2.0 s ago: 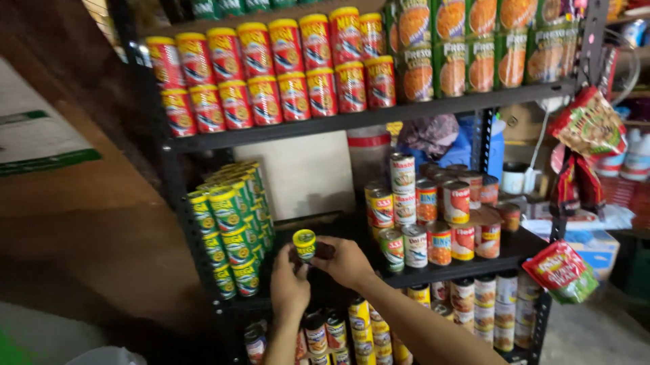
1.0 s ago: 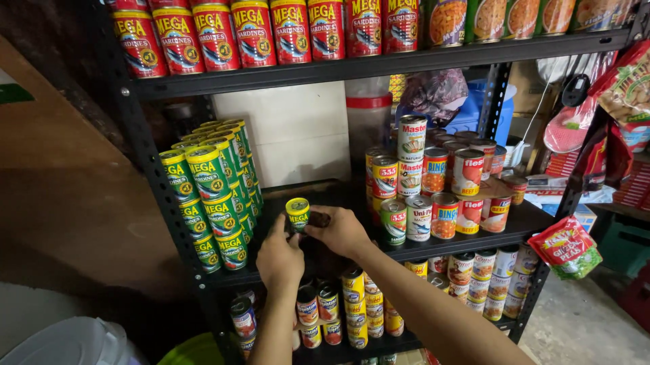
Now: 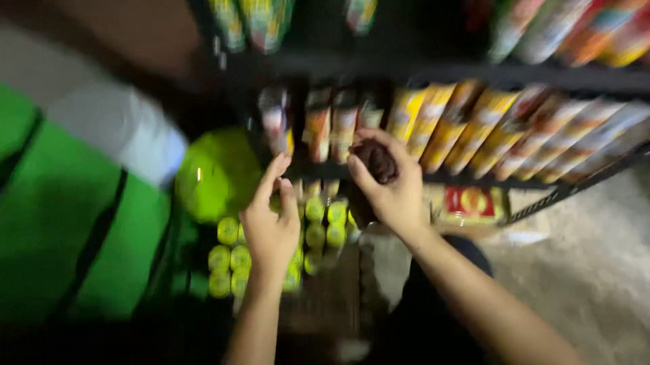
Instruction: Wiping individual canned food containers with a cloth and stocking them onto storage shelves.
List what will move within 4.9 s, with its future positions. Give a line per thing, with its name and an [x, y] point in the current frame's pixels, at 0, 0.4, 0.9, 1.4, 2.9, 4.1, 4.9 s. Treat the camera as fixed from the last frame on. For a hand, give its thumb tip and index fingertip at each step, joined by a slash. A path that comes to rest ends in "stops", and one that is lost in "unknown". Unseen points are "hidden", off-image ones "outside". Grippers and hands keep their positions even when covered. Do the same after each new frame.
green Mega sardine can with yellow lid: hidden hidden [306, 262] hidden [313, 264] [302, 243] [310, 250]
brown cloth: [375, 162] [341, 268] hidden hidden [325, 263] [301, 273] [323, 250]
left hand: [286, 182]/[285, 154] [297, 254]/[301, 236] [401, 292]/[414, 275] [300, 268]/[301, 248] [287, 260]/[290, 239] [303, 245]/[321, 242] [297, 240]/[302, 236]
right hand: [346, 161]/[356, 133] [336, 279]/[337, 260] [331, 279]/[312, 253] [337, 271]/[329, 257] [327, 280]/[318, 257] [312, 281]/[290, 253] [313, 249]/[305, 224]

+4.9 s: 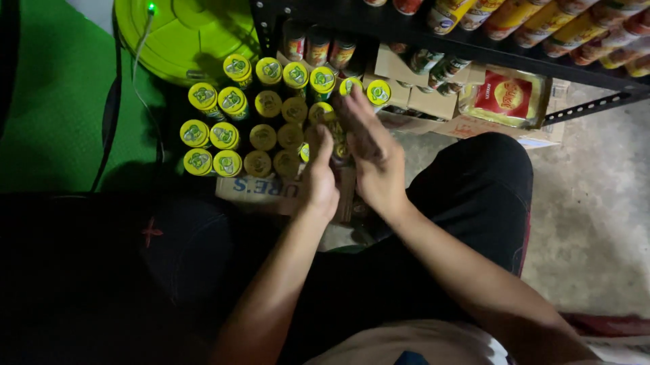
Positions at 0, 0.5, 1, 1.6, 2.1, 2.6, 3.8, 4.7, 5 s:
green Mega sardine can with yellow lid: [336, 140] [333, 143] [330, 126] [335, 129] [331, 126] [329, 125] [323, 124] [337, 147] [321, 125]
brown cloth: [361, 142] [354, 143] [352, 174] [351, 175] [344, 179] [344, 170] [341, 172] [367, 145] [341, 184]
left hand: [321, 123]/[320, 120] [329, 123]/[329, 119] [328, 123]/[319, 119] [318, 115]/[315, 120] [318, 119]/[326, 118] [311, 122]/[327, 127] [304, 113]/[312, 123] [328, 116]/[328, 125] [312, 111]/[315, 110]
right hand: [346, 139]/[342, 102] [351, 153]/[344, 109] [342, 176]/[339, 133] [346, 180]/[344, 134] [337, 189]/[334, 143] [335, 179]/[334, 126] [335, 181]/[331, 131] [350, 151]/[352, 102] [340, 196]/[329, 146]

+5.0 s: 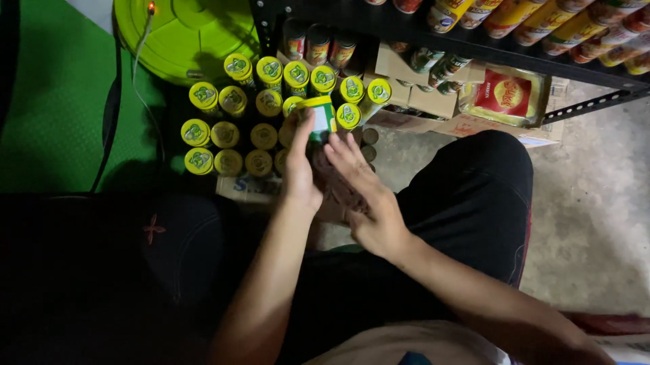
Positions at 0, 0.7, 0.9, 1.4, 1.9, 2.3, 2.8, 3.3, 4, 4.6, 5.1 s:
green Mega sardine can with yellow lid: [319, 122] [305, 119] [320, 119] [321, 119] [325, 124] [324, 123] [320, 121] [339, 128] [335, 130] [337, 127] [340, 138]
brown cloth: [340, 182] [354, 175] [385, 154] [358, 164] [366, 154] [361, 164] [366, 161] [400, 147] [373, 158] [383, 150] [379, 167]
left hand: [309, 108]/[313, 106] [273, 101]/[302, 102] [292, 108]/[315, 107] [313, 120]/[329, 121] [318, 126]/[327, 125] [316, 127]/[326, 128] [328, 121]/[315, 112] [343, 140]/[339, 96] [333, 147]/[348, 109] [332, 146]/[350, 110] [346, 156]/[352, 115]
right hand: [339, 195]/[327, 144] [368, 154]/[364, 136] [366, 140]/[379, 118] [341, 162]/[337, 144] [350, 145]/[353, 128] [344, 157]/[352, 142] [342, 155]/[352, 139] [373, 146]/[386, 124] [353, 160]/[356, 141] [354, 153]/[367, 138] [371, 173]/[371, 153]

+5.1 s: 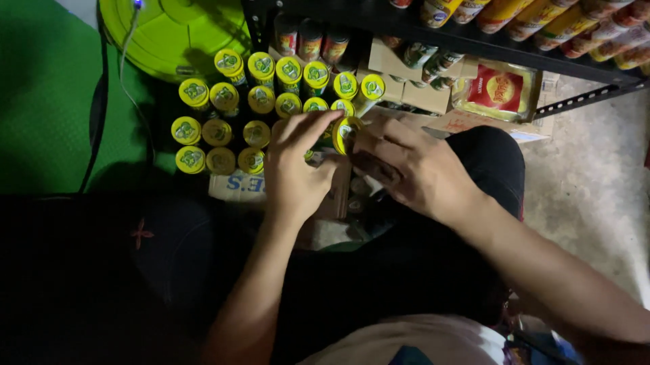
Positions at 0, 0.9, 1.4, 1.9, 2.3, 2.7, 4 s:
green Mega sardine can with yellow lid: [334, 136] [352, 152] [340, 119] [340, 126] [334, 138] [342, 138] hidden
brown cloth: [374, 164] [389, 147] [392, 177] [388, 176] [388, 180] [384, 183] hidden
left hand: [341, 154]/[346, 112] [360, 175]/[362, 130] [360, 137]/[329, 86] [343, 130]/[330, 102] [309, 119]/[342, 112] [328, 118]/[340, 106] unknown
right hand: [366, 170]/[365, 150] [381, 160]/[385, 137] [408, 117]/[384, 125] [380, 147]/[380, 128] [370, 150]/[373, 131] [364, 152]/[363, 136] unknown

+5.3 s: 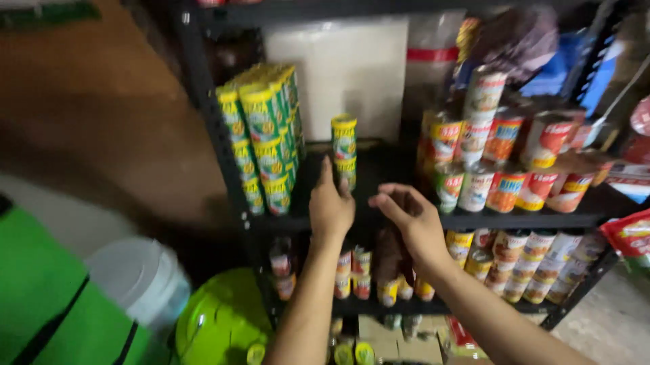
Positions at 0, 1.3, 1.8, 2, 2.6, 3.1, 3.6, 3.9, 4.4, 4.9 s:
brown cloth: [392, 248] outside outside outside outside outside outside outside outside outside
left hand: [344, 184]/[326, 161] outside outside outside outside outside outside outside outside outside
right hand: [372, 196]/[377, 189] outside outside outside outside/[363, 325] outside outside/[338, 352] outside outside outside

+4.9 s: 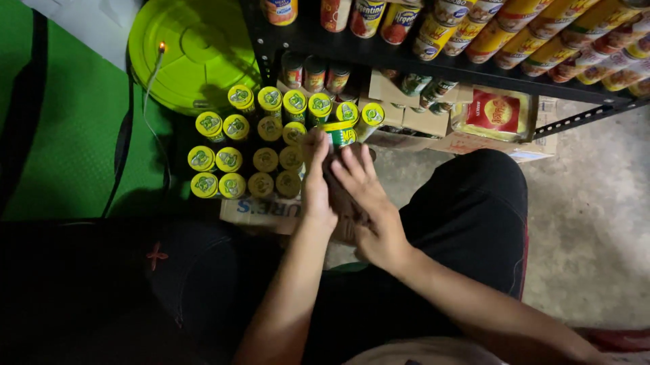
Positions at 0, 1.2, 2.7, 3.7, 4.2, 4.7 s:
green Mega sardine can with yellow lid: [339, 141] [348, 154] [330, 135] [314, 139] [327, 131] [325, 132]
brown cloth: [346, 193] [360, 154] [344, 176] [345, 181] [367, 158] [369, 147]
left hand: [319, 134]/[316, 130] [323, 143]/[339, 143] [309, 129]/[316, 129] [295, 117]/[305, 115] [308, 126]/[330, 120] [315, 127]/[331, 130]
right hand: [362, 209]/[336, 159] [368, 176]/[345, 117] [358, 190]/[332, 135] [339, 187]/[334, 146] [346, 142]/[362, 123] [361, 144]/[362, 127]

